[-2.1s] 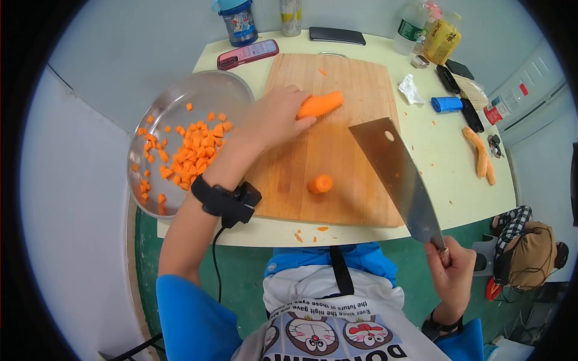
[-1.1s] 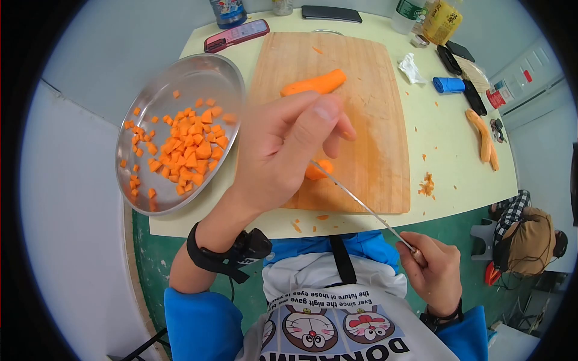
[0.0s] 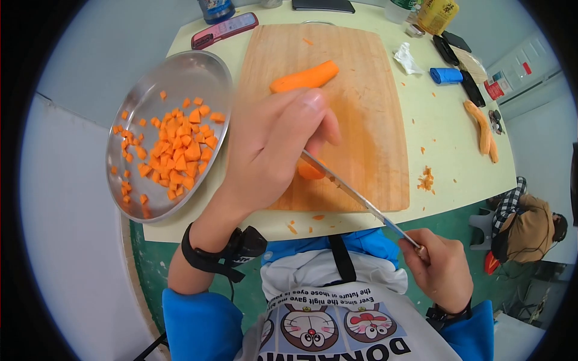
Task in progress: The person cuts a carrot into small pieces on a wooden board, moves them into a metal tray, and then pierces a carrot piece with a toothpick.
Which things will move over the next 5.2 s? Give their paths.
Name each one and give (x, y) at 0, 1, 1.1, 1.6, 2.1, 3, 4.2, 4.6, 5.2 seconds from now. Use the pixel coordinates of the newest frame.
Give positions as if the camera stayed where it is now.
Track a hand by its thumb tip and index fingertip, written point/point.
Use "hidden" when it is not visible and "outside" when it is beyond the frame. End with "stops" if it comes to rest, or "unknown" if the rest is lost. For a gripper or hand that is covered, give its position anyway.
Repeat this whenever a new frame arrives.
steel cleaver: (358, 197) (359, 189) (359, 188) (359, 185) (356, 181) (353, 180) (345, 179) (344, 179) (378, 142)
short carrot piece: (311, 170) (311, 170) (311, 170) (311, 170) (311, 170) (311, 170) (311, 170) (311, 170) (285, 174)
left hand: (313, 93)/(326, 139) (303, 92)/(298, 143) (302, 93)/(297, 143) (300, 93)/(293, 139) (299, 88)/(300, 132) (298, 90)/(305, 129) (285, 101)/(284, 137) (303, 151)/(287, 137) (275, 190)/(271, 181)
right hand: (405, 252)/(409, 240) (404, 243)/(410, 237) (403, 243)/(410, 236) (405, 239)/(413, 235) (404, 236)/(416, 236) (403, 230)/(416, 232) (394, 218)/(406, 220) (391, 218)/(405, 220) (419, 210)/(429, 217)

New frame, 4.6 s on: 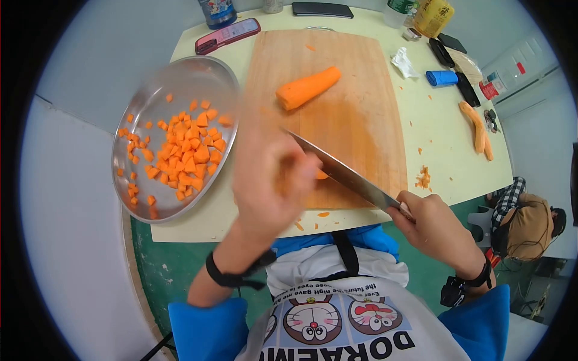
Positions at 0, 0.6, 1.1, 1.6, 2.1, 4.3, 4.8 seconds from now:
steel cleaver: (348, 178) (378, 143) (392, 148) (363, 160) (346, 168) hidden hidden
short carrot piece: (321, 174) (293, 174) (294, 175) (286, 178) (292, 184) stops
left hand: (313, 151)/(299, 140) (284, 189)/(279, 181) (285, 189)/(285, 167) (277, 187)/(272, 165) (250, 181)/(246, 160) unknown
right hand: (392, 213)/(404, 215) (417, 204)/(426, 211) (426, 204)/(436, 215) (411, 212)/(419, 215) (411, 206)/(417, 207) unknown

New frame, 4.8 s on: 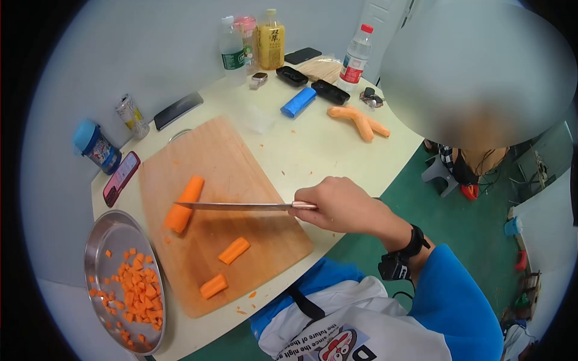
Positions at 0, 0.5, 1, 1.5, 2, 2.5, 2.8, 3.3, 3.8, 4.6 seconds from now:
steel cleaver: hidden (243, 209) (251, 215) (259, 215) (212, 277) (208, 282) (208, 282) (210, 283) (207, 284) (206, 279)

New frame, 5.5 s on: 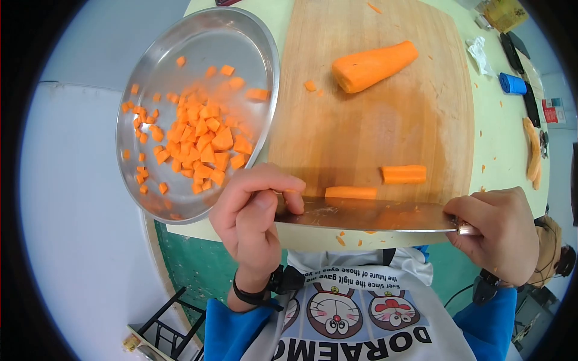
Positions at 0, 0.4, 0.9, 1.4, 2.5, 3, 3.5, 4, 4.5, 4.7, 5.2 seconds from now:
steel cleaver: (370, 216) (368, 214) (368, 211) (369, 211) (371, 206) (362, 202) (371, 212) (372, 211) (413, 211) (402, 222) (401, 255)
thin carrot stick: hidden hidden hidden hidden hidden (349, 190) (349, 190) (366, 178) (387, 162) (383, 170) (368, 190)
left hand: (263, 195)/(291, 182) (262, 194)/(290, 181) (259, 189)/(293, 178) (260, 192)/(294, 181) (261, 183)/(287, 181) (265, 181)/(296, 174) (269, 185)/(289, 168) (248, 187)/(279, 155) (276, 293)/(281, 276) (281, 269)/(276, 261) (368, 224)/(360, 207)
right hand: (450, 238)/(463, 219) (454, 226)/(465, 214) (454, 223)/(464, 213) (451, 224)/(465, 214) (452, 226)/(459, 213) (444, 215)/(450, 208) (433, 225)/(448, 217) (444, 226)/(451, 214) (474, 229)/(484, 218) (473, 225)/(486, 214) (480, 243)/(489, 230)

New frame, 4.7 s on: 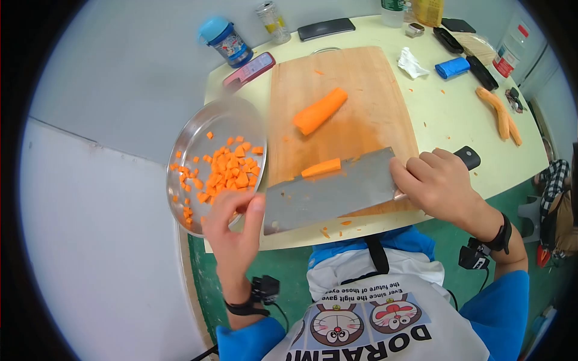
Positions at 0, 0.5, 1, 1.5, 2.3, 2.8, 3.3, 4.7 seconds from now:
steel cleaver: (334, 191) (339, 212) (375, 201) (396, 163) (384, 167) (378, 175) (384, 207) (379, 212)
short carrot piece: (317, 200) (317, 200) (317, 200) (317, 200) (312, 190) (321, 193) (334, 207) (336, 205)
thin carrot stick: (322, 168) (325, 187) (300, 175) (317, 185) (306, 191) (308, 183) (306, 190) (306, 190)
left hand: (251, 200)/(251, 199) (308, 194)/(304, 186) (289, 177)/(288, 181) (308, 188)/(302, 171) (318, 201)/(300, 187) (320, 203)/(311, 190) (337, 215)/(328, 206) (337, 215)/(328, 206)
right hand: (404, 183)/(405, 168) (415, 193)/(403, 174) (447, 196)/(444, 183) (452, 188)/(455, 177) (441, 193)/(443, 179) (436, 202)/(437, 187) (441, 230)/(442, 215) (437, 230)/(443, 221)

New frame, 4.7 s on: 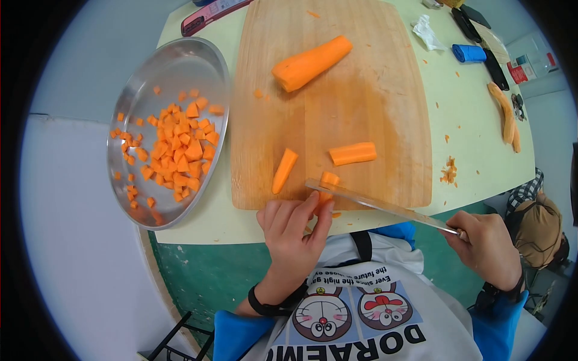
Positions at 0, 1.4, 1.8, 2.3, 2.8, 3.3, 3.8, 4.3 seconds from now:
steel cleaver: (379, 206) (397, 200) (398, 207) (389, 215) (387, 212) (388, 211) (395, 209) (387, 205)
short carrot piece: (326, 193) (331, 207) (325, 217) (309, 221) (304, 217) (303, 217) (300, 211) (297, 210)
left hand: (326, 207)/(317, 196) (325, 204)/(317, 198) (325, 217)/(314, 206) (319, 220)/(313, 224) (317, 219)/(311, 219) (317, 219)/(312, 219) (320, 210)/(315, 210) (322, 210)/(316, 207)
right hand: (446, 239)/(455, 231) (460, 228)/(472, 226) (457, 240)/(466, 236) (453, 247)/(458, 237) (452, 246)/(456, 233) (450, 245)/(454, 233) (445, 239)/(454, 233) (446, 242)/(455, 237)

